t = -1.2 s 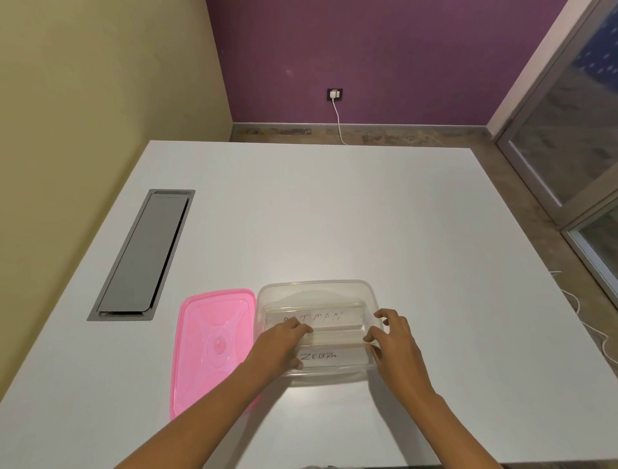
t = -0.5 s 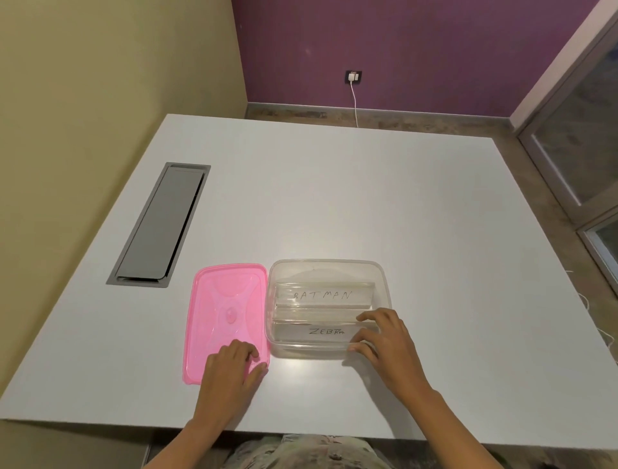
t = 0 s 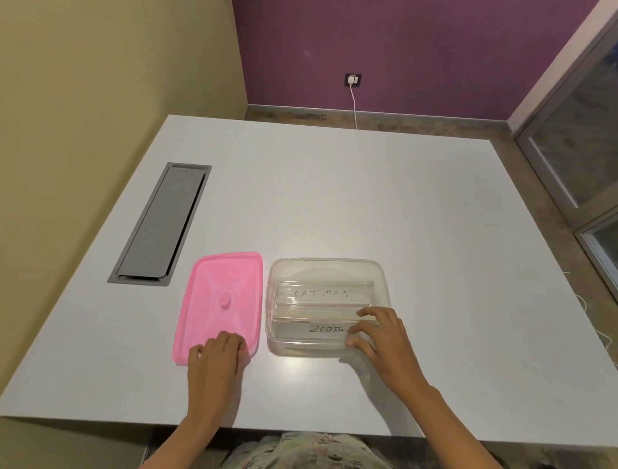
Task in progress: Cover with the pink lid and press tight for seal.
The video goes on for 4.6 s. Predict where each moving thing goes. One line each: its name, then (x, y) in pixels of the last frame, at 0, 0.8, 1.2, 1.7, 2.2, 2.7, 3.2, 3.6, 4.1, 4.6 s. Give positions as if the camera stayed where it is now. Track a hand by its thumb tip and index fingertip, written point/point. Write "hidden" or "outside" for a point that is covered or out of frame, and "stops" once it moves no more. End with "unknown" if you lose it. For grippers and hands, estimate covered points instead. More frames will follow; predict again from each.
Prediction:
pink plastic lid: (222, 305) (288, 223) (333, 278) (335, 297) (329, 302) (329, 301) (330, 302) (329, 302) (330, 304) (331, 299)
left hand: (234, 358)/(238, 353) (230, 237)/(248, 238) (278, 243)/(288, 250) (278, 254)/(284, 255) (270, 266)/(272, 263) (277, 259)/(279, 259) (276, 257)/(280, 258) (276, 258)/(280, 257) (273, 267)/(273, 257) (271, 265)/(274, 258)
right hand: (349, 337)/(349, 333) (395, 267)/(392, 255) (400, 280)/(393, 275) (394, 307)/(394, 307) (383, 308)/(393, 306) (377, 270)/(383, 270) (378, 249)/(369, 264) (381, 249)/(368, 265) (384, 276)/(384, 263) (382, 262)/(372, 260)

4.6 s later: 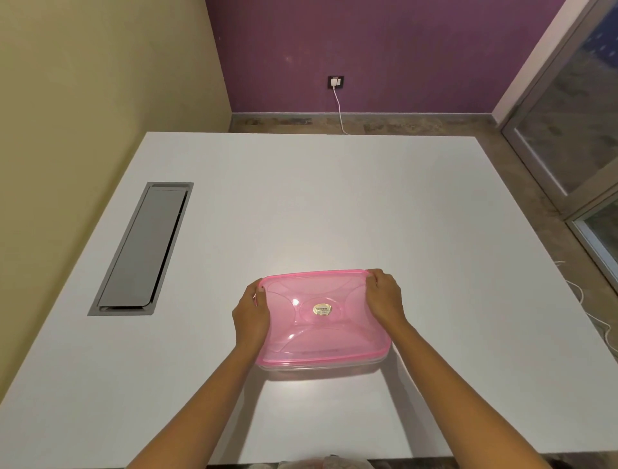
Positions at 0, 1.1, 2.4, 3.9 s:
left hand: (256, 288)/(260, 279) (256, 273)/(262, 284) (281, 303)/(262, 275) (273, 299)/(259, 276)
right hand: (373, 274)/(363, 273) (373, 284)/(364, 286) (371, 279)/(365, 282) (356, 292)/(363, 278)

